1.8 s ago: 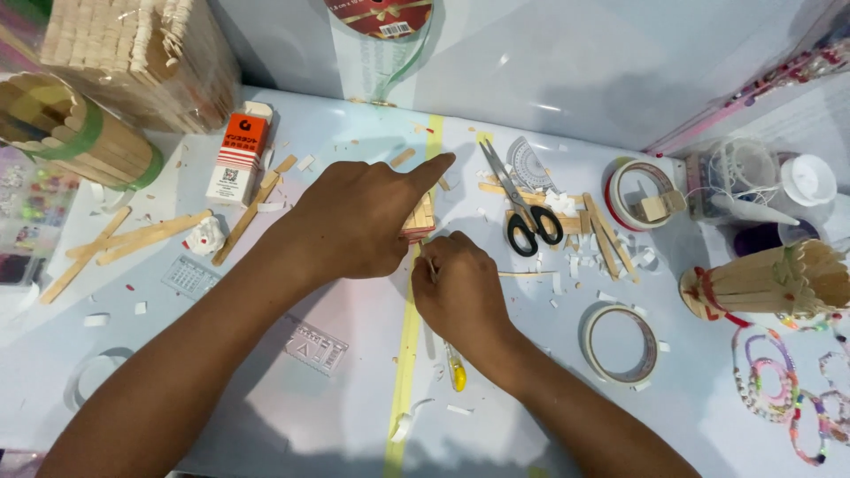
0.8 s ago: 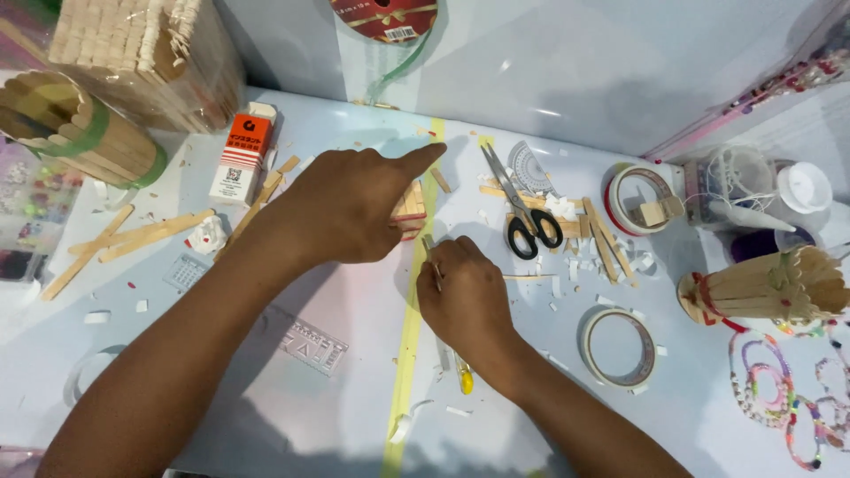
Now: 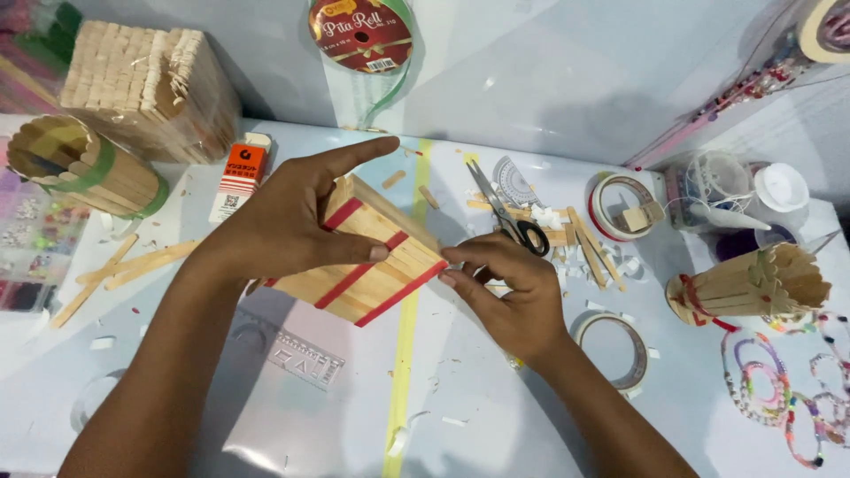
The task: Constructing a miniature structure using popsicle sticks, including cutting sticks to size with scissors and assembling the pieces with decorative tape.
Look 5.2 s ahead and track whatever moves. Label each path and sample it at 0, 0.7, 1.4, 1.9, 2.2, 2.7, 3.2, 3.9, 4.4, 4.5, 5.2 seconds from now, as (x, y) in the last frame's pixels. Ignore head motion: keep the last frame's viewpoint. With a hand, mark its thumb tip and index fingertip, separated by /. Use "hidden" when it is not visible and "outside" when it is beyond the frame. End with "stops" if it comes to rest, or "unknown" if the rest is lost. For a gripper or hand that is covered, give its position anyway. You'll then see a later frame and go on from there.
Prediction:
popsicle stick box with red stripes: (361, 259) (369, 264) (407, 271) (423, 266) (437, 250) (453, 267) (465, 236) (463, 242) (453, 219) (450, 220) (460, 243)
left hand: (387, 252)/(399, 144) (380, 253)/(390, 153) (418, 257)/(422, 170) (427, 252)/(420, 187) (424, 265)/(424, 193) (461, 270)/(466, 249) (442, 284)/(426, 184) (462, 283)/(455, 259) (458, 283)/(453, 291) (441, 289)/(457, 298) (456, 268)/(447, 244)
right hand: (446, 277)/(445, 254) (458, 270)/(460, 254) (476, 265)/(462, 241) (472, 277)/(468, 239) (481, 278)/(485, 226) (493, 268)/(486, 236) (513, 268)/(522, 215) (512, 275)/(529, 227) (525, 280)/(539, 263) (523, 278)/(538, 261) (497, 278)/(511, 234)

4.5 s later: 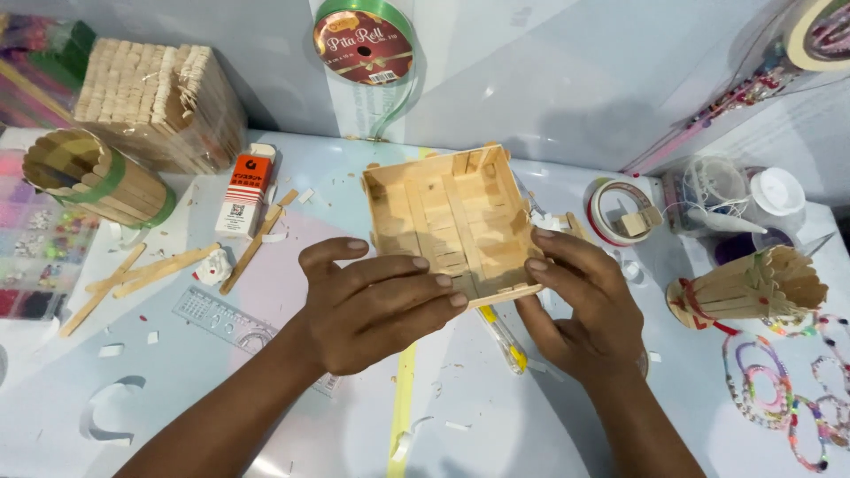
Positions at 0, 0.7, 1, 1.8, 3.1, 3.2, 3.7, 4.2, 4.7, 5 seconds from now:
popsicle stick box with red stripes: (450, 226) (460, 249) (460, 249) (422, 240) (428, 248) (431, 247) (439, 249) (440, 251) stops
yellow and clear utility knife: (498, 332) (498, 332) (498, 332) (498, 332) (512, 322) (512, 320) (486, 330) (484, 330) stops
left hand: (443, 293)/(458, 302) (457, 272)/(447, 249) (455, 269)/(451, 247) (433, 252)/(414, 215) (441, 265)/(426, 225) (444, 263)/(426, 224) (448, 265)/(437, 226) (453, 268)/(441, 230) stops
right hand: (522, 282)/(537, 265) (498, 282)/(510, 239) (494, 283)/(505, 239) (475, 295)/(485, 278) (508, 287)/(503, 252) (509, 285)/(506, 258) (481, 289)/(477, 277) (477, 286)/(468, 278) stops

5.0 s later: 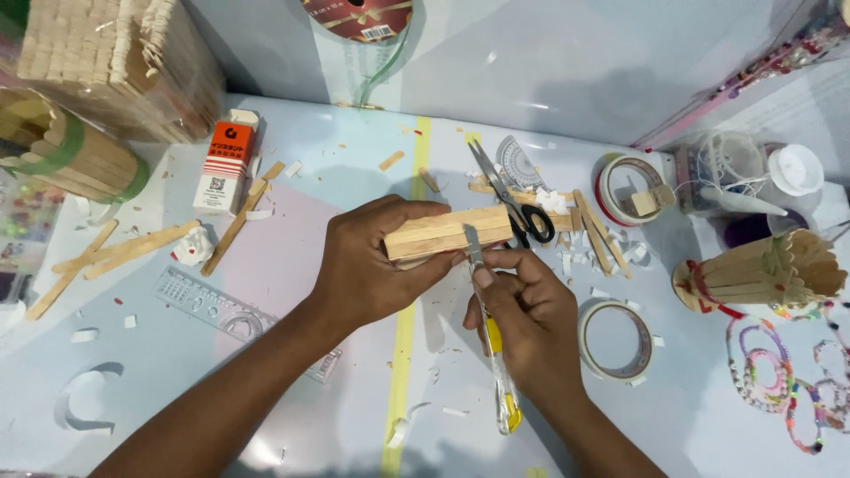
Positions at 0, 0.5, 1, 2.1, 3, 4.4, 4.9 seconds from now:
popsicle stick box with red stripes: (448, 234) (450, 236) (452, 237) (455, 279) (466, 266) (483, 232) (476, 231)
yellow and clear utility knife: (491, 331) (490, 327) (485, 327) (539, 275) (548, 268) (576, 257) (571, 263)
left hand: (461, 254)/(447, 212) (459, 254)/(449, 212) (452, 255)/(451, 211) (454, 238)/(449, 196) (365, 161)/(385, 148) (448, 262)/(447, 187) (460, 271)/(467, 219)
right hand: (481, 273)/(473, 266) (479, 271)/(472, 260) (474, 272)/(464, 260) (495, 265)/(494, 254) (513, 255)/(510, 260) (518, 255)/(529, 206) (510, 260)/(523, 213)

